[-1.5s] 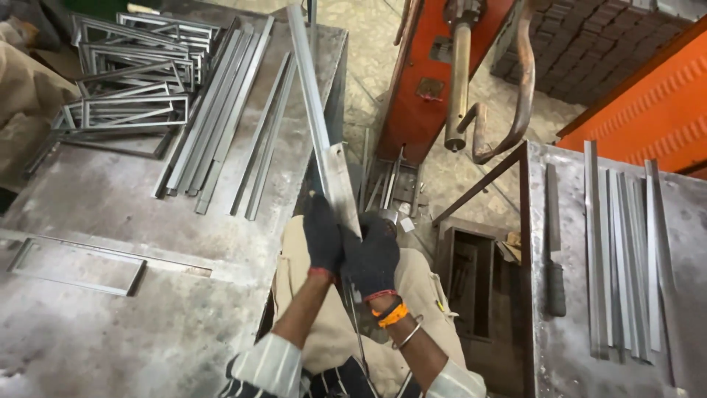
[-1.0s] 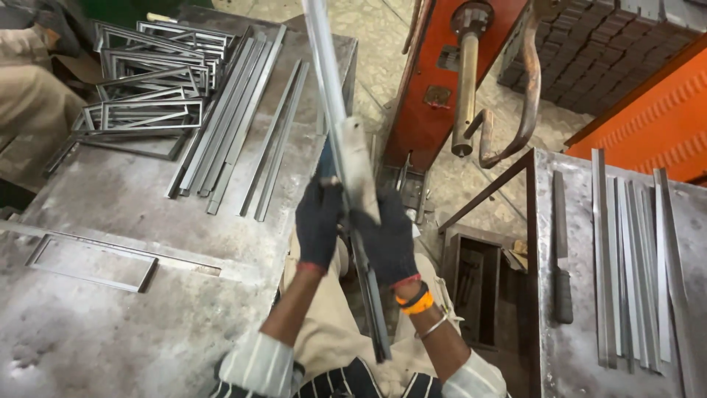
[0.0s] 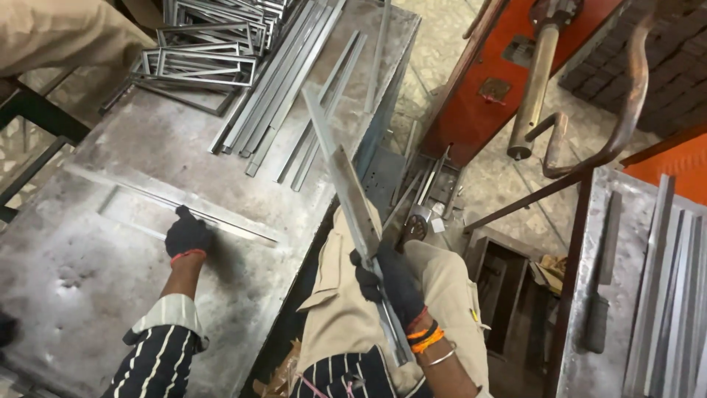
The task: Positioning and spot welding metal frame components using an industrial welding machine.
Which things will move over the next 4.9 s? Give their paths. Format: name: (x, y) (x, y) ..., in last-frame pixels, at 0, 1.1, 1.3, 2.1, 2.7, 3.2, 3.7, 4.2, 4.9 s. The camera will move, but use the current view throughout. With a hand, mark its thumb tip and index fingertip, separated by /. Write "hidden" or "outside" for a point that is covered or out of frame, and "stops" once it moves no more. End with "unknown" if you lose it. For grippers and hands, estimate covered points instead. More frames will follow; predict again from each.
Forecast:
flat metal jig plate with rod: (357, 202) (420, 180) (457, 181) (578, 212) (558, 229) hidden hidden hidden hidden
long steel angle strip: (356, 227) (465, 223) (498, 229) (668, 265) (634, 252) (684, 187) (662, 147) (640, 177) (588, 266)
rectangular steel frame with long rail: (158, 210) (387, 144) (431, 177) (603, 200) (599, 201) (634, 141) (648, 91) (631, 130) (584, 230)
left hand: (201, 222)/(178, 212) (369, 113)/(369, 85) (406, 135)/(410, 132) (511, 182)/(517, 134) (504, 203)/(512, 157) (526, 153)/(525, 155) (551, 109)/(550, 109) (536, 137)/(532, 142) (469, 231)/(477, 225)
right hand: (387, 238)/(354, 263) (418, 252)/(391, 254) (444, 255)/(427, 259) (554, 274)/(516, 287) (531, 288)/(497, 301) (567, 219)/(538, 216) (594, 165)/(567, 166) (569, 208)/(557, 195) (473, 304)/(482, 278)

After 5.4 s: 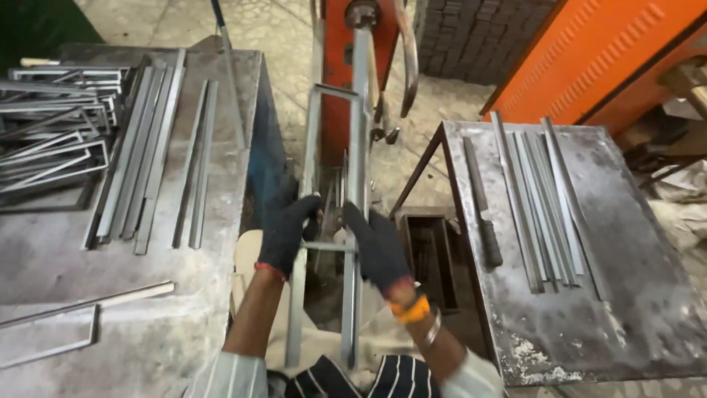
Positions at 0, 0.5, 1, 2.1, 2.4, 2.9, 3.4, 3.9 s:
flat metal jig plate with rod: (367, 166) (257, 269) (219, 262) (289, 214) (282, 224) (288, 186) (317, 156) (285, 206)
long steel angle strip: (356, 193) (151, 242) (41, 383) (27, 390) stops
rectangular steel frame with long rail: (326, 168) (126, 237) outside outside stops
long steel angle strip: (205, 164) (205, 164) (205, 164) (205, 200) (213, 239) (266, 156) (303, 158) (279, 218)
left hand: (316, 196)/(316, 200) (161, 250)/(161, 250) outside (214, 283)/(216, 281) (224, 261)/(231, 258) (283, 213)/(295, 220) (298, 240)/(319, 244) (269, 183)/(281, 181)
right hand: (348, 208)/(346, 236) (289, 288)/(287, 286) (240, 278)/(240, 294) (287, 232)/(285, 226) (282, 238)/(276, 233) (294, 215)/(309, 207) (319, 188)/(333, 175) (303, 235)/(304, 224)

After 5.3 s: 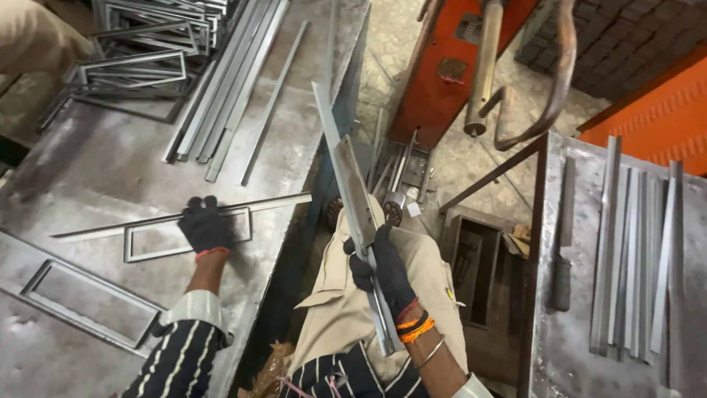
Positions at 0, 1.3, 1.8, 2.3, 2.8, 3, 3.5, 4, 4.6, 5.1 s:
flat metal jig plate with rod: (357, 196) (392, 181) (441, 179) (522, 191) hidden hidden hidden hidden hidden hidden
long steel angle strip: (353, 221) (413, 223) (468, 224) (576, 252) (597, 212) (581, 213) (597, 162) (591, 121) (569, 123) (577, 220)
rectangular steel frame with long rail: (186, 230) (360, 174) (447, 184) (537, 191) (547, 159) (540, 169) (556, 113) (547, 76) (548, 76) (537, 167)
left hand: (214, 217)/(212, 204) (329, 116)/(326, 94) (381, 161)/(382, 150) (448, 188)/(448, 140) (461, 173)/(463, 126) (456, 185)/(455, 140) (479, 149)/(479, 141) (483, 109)/(482, 108) (489, 107)/(490, 103) (462, 186)/(470, 169)
right hand: (385, 224)/(347, 251) (396, 252)/(379, 263) (436, 247)/(411, 258) (501, 267)/(452, 257) (509, 244)/(476, 264) (493, 260)/(462, 283) (525, 190)/(494, 206) (540, 148)/(512, 154) (536, 149)/(513, 172) (501, 237)/(486, 215)

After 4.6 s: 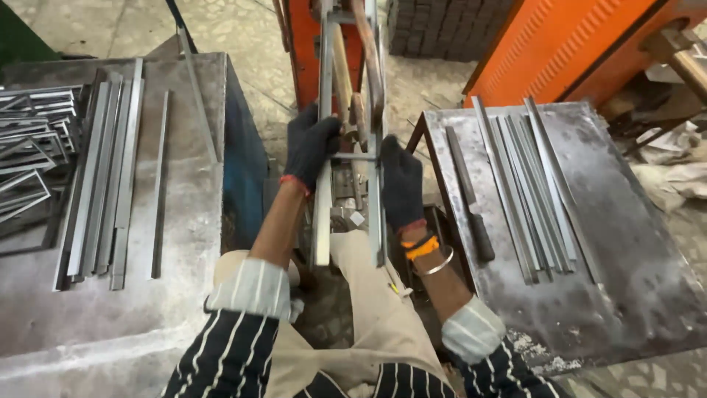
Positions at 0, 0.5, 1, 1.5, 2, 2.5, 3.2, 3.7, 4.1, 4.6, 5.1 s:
flat metal jig plate with rod: hidden hidden hidden hidden (304, 218) (274, 255) (247, 292) (281, 273) (276, 272) (273, 280) (292, 222)
long steel angle strip: (376, 122) (383, 217) (367, 279) (350, 275) (267, 239) (50, 376) outside outside stops
rectangular steel frame with long rail: (342, 88) (346, 171) (329, 212) (319, 200) (237, 203) (75, 333) outside stops
long steel angle strip: (161, 184) (161, 184) (161, 184) (161, 184) (161, 184) (161, 184) (161, 184) (159, 178) (165, 203) (211, 240) (273, 185)
left hand: (336, 120)/(336, 116) (334, 201)/(336, 183) (311, 247)/(315, 224) (306, 233)/(308, 217) (255, 222)/(244, 198) (116, 333)/(106, 333) outside (159, 266)/(141, 265) (183, 288)/(171, 282) (224, 253)/(229, 250) (280, 245)/(292, 253)
right hand: (388, 142)/(383, 167) (382, 234)/(367, 218) (347, 292)/(344, 260) (345, 271)/(336, 253) (304, 250)/(322, 257) (281, 278)/(269, 256) (243, 305)/(229, 282) (277, 283)/(274, 272) (273, 283)/(271, 278) (272, 294)/(270, 283) (293, 256)/(307, 243)

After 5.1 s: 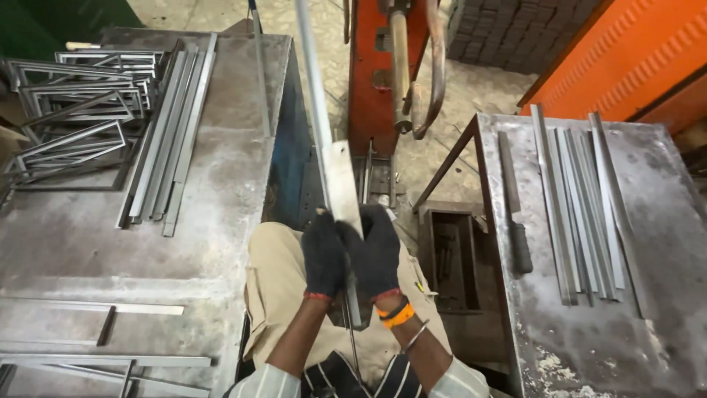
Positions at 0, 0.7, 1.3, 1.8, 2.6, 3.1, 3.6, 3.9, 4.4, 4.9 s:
flat metal jig plate with rod: (345, 193) (365, 190) (276, 208) (270, 232) (314, 213) (327, 196) (332, 188) (350, 181) (392, 177) (444, 168)
long steel angle strip: (327, 160) (349, 178) (275, 227) (275, 256) (318, 239) (326, 221) (328, 211) (349, 208) (384, 204) (433, 190)
rectangular steel frame with long rail: (53, 321) (53, 321) (53, 321) (43, 316) (198, 263) (187, 188) (281, 173) (313, 184) (365, 178) (427, 155)
left hand: (327, 216)/(335, 226) (318, 188)/(333, 206) (249, 180)/(269, 187) (168, 282)/(118, 288) (190, 255)/(184, 249) (178, 191)/(167, 177) (277, 171)/(262, 146) (300, 181)/(287, 153) (341, 186)/(326, 151) (393, 170)/(383, 128)
right hand: (341, 225)/(355, 215) (354, 210)/(370, 195) (301, 251)/(287, 278) (308, 252)/(289, 287) (346, 239)/(322, 273) (350, 228)/(329, 256) (350, 239)/(334, 259) (365, 241)/(361, 239) (398, 246)/(382, 255) (444, 230)/(418, 268)

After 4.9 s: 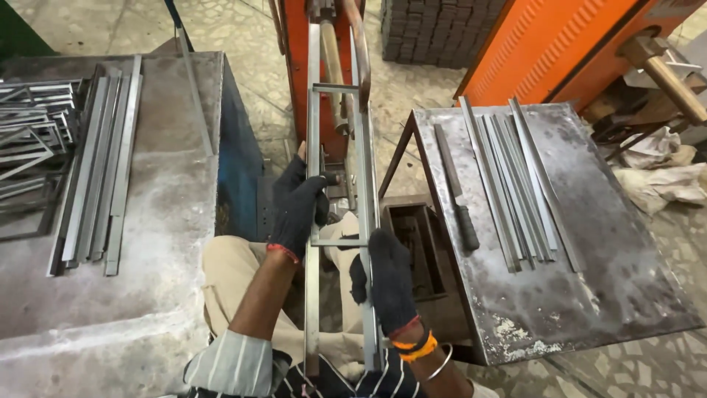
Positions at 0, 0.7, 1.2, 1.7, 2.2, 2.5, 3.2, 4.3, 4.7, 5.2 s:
flat metal jig plate with rod: (372, 171) hidden hidden hidden hidden hidden hidden hidden (325, 186) (218, 320)
long steel angle strip: (366, 193) (371, 199) (365, 148) (363, 124) (365, 123) (364, 122) (362, 110) (354, 228) (316, 216) (147, 303)
rectangular steel frame with long rail: (330, 166) (340, 150) (341, 92) (335, 73) (339, 70) (340, 64) (330, 52) (317, 218) (263, 211) (72, 326)
left hand: (326, 179)/(311, 139) (326, 185)/(316, 150) (325, 156)/(327, 145) (328, 134)/(330, 132) (329, 131)/(329, 121) (329, 128)/(329, 121) (329, 117)/(328, 114) (308, 249)/(312, 231) (276, 236)/(275, 218) (128, 320)/(120, 332)
right hand: (380, 231)/(362, 272) (381, 244)/(368, 285) (369, 175)/(356, 191) (370, 147)/(351, 164) (372, 144)/(352, 165) (371, 140)/(353, 157) (369, 124)/(360, 125) (351, 284)/(345, 271) (313, 231)/(301, 233) (251, 333)/(259, 329)

